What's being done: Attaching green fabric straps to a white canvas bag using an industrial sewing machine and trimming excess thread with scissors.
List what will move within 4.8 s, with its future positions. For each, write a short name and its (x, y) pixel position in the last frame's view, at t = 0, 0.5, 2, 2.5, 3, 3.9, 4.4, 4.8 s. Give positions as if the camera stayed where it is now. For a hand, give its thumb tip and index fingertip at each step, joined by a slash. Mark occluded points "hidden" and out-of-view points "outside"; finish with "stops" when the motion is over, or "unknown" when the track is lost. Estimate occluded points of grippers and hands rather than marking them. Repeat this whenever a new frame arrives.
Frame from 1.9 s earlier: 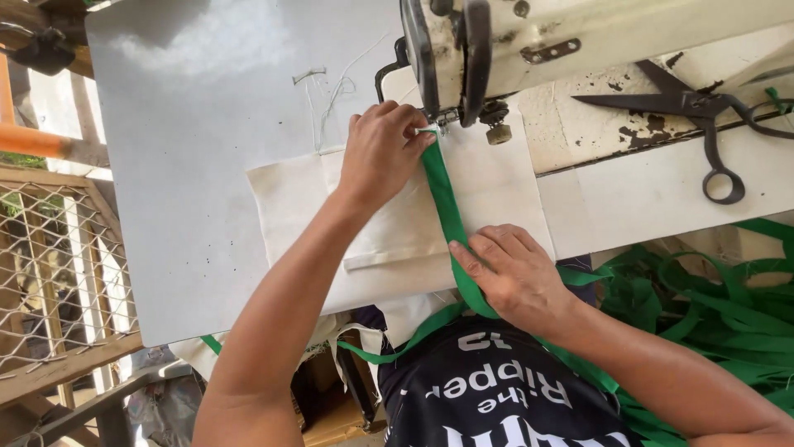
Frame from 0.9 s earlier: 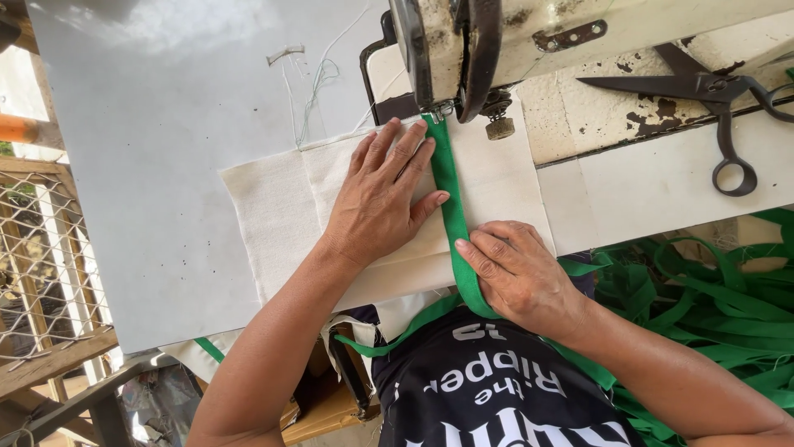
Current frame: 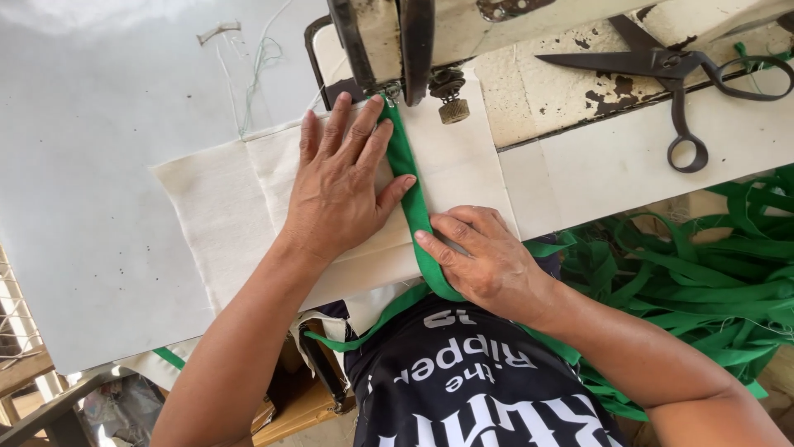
white canvas bag panel: (347, 223) (347, 217) (344, 217) (330, 218) (341, 219) (345, 238) (345, 230) (347, 221)
green fabric strap: (419, 223) (419, 226) (421, 247) (420, 252) (430, 257) (425, 298) (426, 293) (429, 290)
left hand: (414, 181)/(387, 126) (411, 179)/(387, 127) (409, 173)/(389, 117) (400, 177)/(380, 122) (406, 168)/(387, 108) (440, 293)/(425, 285) (368, 223)/(379, 222) (391, 230)/(395, 229)

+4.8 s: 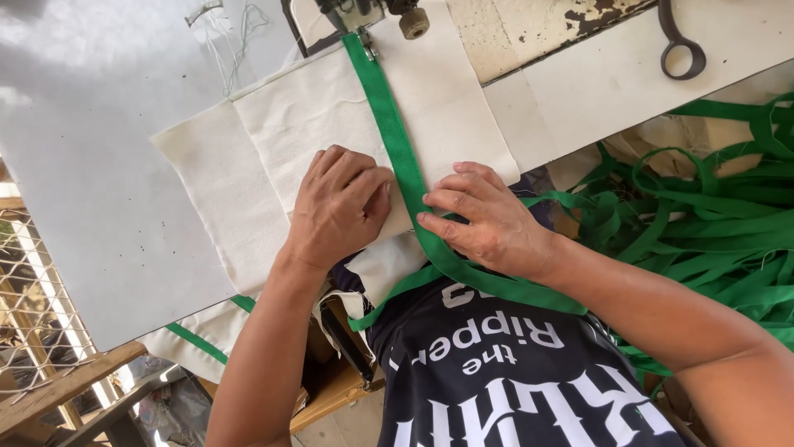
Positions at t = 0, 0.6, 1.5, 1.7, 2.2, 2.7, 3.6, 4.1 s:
white canvas bag panel: (341, 174) (343, 168) (346, 180) (347, 172) (323, 152) (330, 138) (331, 127) (333, 123)
green fabric strap: (428, 233) (424, 222) (433, 229) (432, 223) (408, 173) (411, 191) (413, 215) (421, 216)
left hand: (385, 180)/(389, 179) (400, 159)/(392, 144) (408, 162)/(388, 131) (407, 156)/(384, 125) (376, 90)/(349, 57) unknown
right hand: (431, 226)/(417, 218) (433, 228)/(417, 219) (445, 235)/(430, 224) (447, 227)/(433, 215) (413, 158)/(398, 142) (420, 179)/(400, 174) (430, 238)/(412, 225) (435, 235)/(418, 224)

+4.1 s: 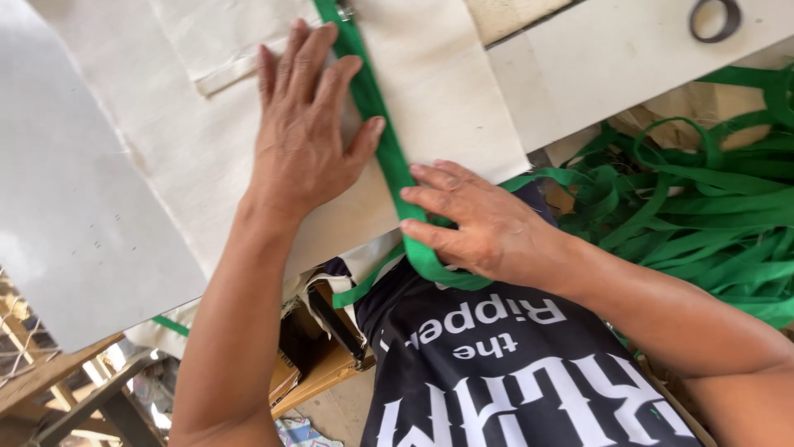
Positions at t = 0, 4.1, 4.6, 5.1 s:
white canvas bag panel: (304, 106) hidden hidden (273, 108)
green fabric strap: (409, 211) hidden (516, 56) (272, 64)
right hand: (425, 233)/(407, 222) (621, 281)/(588, 248) (731, 185)/(753, 184) (400, 87)/outside

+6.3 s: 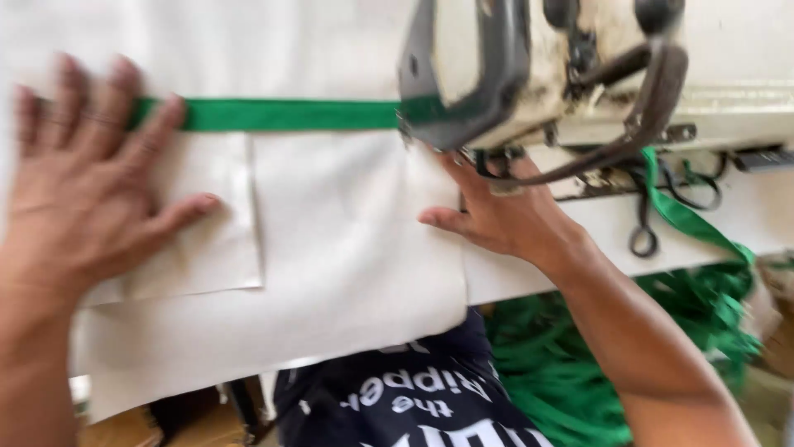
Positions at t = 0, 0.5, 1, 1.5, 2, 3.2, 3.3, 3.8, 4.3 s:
white canvas bag panel: (267, 161) (405, 223) (472, 211) (469, 201) (468, 200) (460, 192) (461, 189) (440, 171) (441, 172)
green fabric strap: (310, 114) (370, 172) (409, 211) (408, 219) (410, 224) (403, 193) (402, 182) (400, 193) (398, 196)
left hand: (212, 200)/(173, 92) (359, 335)/(317, 263) (400, 188)/(375, 173) (411, 189)/(397, 159) (412, 189)/(401, 159) (423, 293)/(417, 258) (420, 276)/(412, 236) (404, 212)/(391, 175) (410, 223)/(394, 186)
right hand: (427, 211)/(432, 135) (497, 185)/(511, 162) unknown

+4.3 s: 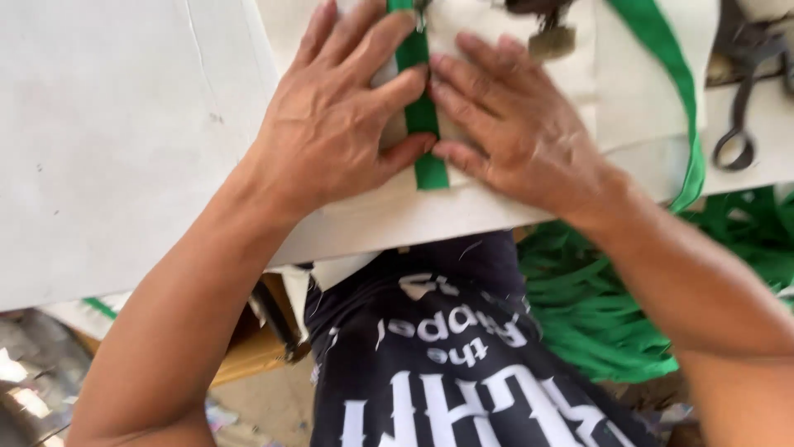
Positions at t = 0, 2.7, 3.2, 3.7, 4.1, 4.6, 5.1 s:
white canvas bag panel: (471, 75) (256, 135) (157, 194) (95, 239) (86, 236) (112, 212) (139, 187)
green fabric strap: (419, 109) outside outside outside outside outside (4, 67)
large black scissors: (751, 50) (751, 50) (751, 50) (729, 93) (203, 398) (564, 244) (631, 99)
left hand: (434, 143)/(412, 95) (410, 88)/(400, 18) (326, 179)/(333, 102) (244, 267)/(231, 227) (234, 254)/(165, 199) unknown

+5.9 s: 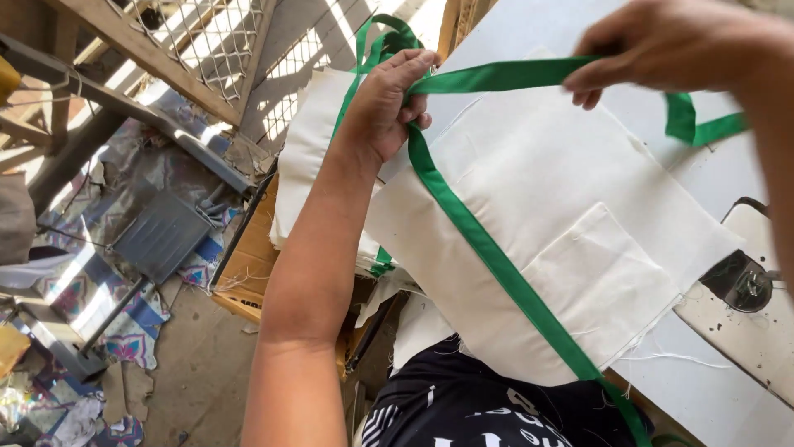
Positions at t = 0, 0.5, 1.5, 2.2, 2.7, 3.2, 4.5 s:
white canvas bag panel: (540, 223) (537, 220) (523, 223) (521, 214) (525, 209) (536, 208) (531, 187)
green fabric strap: (453, 81) (523, 61) (434, 49) (444, 55) (489, 69) (493, 61) (559, 35)
left hand: (431, 52)/(435, 65) (530, 114)/(540, 1) (373, 26)/(395, 11) unknown
right hand: (565, 86)/(573, 97) (548, 27)/(572, 76) (691, 240)/(703, 284) (703, 272)/(686, 267) (694, 275)/(679, 274) (697, 268)/(688, 276) (669, 273)/(680, 260)

